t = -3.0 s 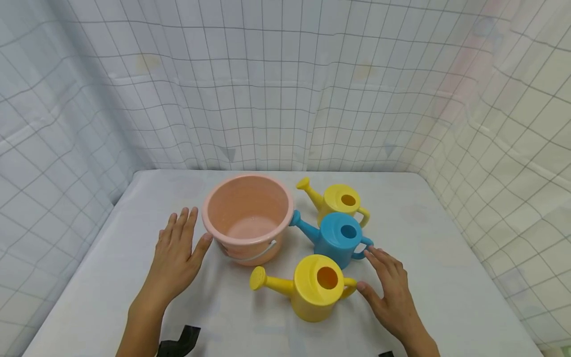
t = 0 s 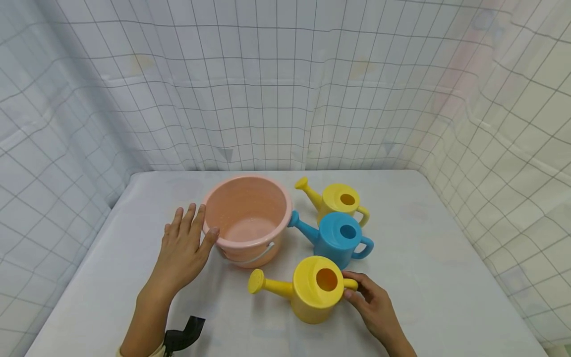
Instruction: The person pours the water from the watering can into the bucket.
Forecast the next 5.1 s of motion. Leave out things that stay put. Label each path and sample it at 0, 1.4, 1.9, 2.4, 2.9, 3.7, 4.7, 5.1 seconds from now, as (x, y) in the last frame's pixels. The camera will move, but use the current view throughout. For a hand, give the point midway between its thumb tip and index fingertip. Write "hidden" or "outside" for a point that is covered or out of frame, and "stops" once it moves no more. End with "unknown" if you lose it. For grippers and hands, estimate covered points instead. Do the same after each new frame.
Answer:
yellow plastic watering can: (314, 291) (315, 291) (316, 291) (317, 292) (318, 292) (321, 288) (328, 279) (330, 271)
right hand: (332, 280) (332, 283) (333, 284) (334, 283) (336, 282) (341, 277) (350, 268) (353, 262)

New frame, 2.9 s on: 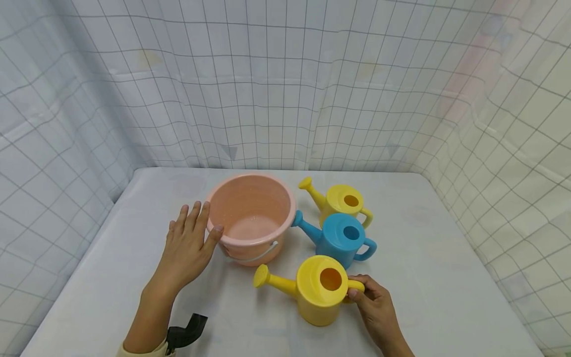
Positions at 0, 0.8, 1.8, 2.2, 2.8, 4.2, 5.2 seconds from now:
yellow plastic watering can: (319, 292) (323, 288) (331, 279) (334, 271) (338, 258) (341, 219) (339, 203)
right hand: (338, 282) (343, 277) (354, 269) (357, 262) (362, 251) (364, 214) (360, 194)

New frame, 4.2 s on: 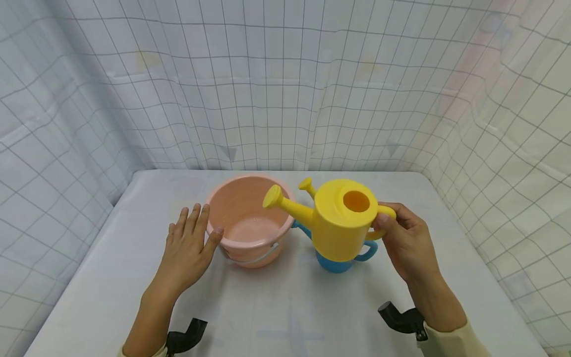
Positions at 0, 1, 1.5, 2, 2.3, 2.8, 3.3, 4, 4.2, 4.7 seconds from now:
yellow plastic watering can: (342, 220) (339, 204) (336, 199) (335, 191) (333, 189) (332, 186) stops
right hand: (365, 214) (360, 195) (355, 186) (352, 177) (350, 173) (345, 169) (342, 166) (338, 164) stops

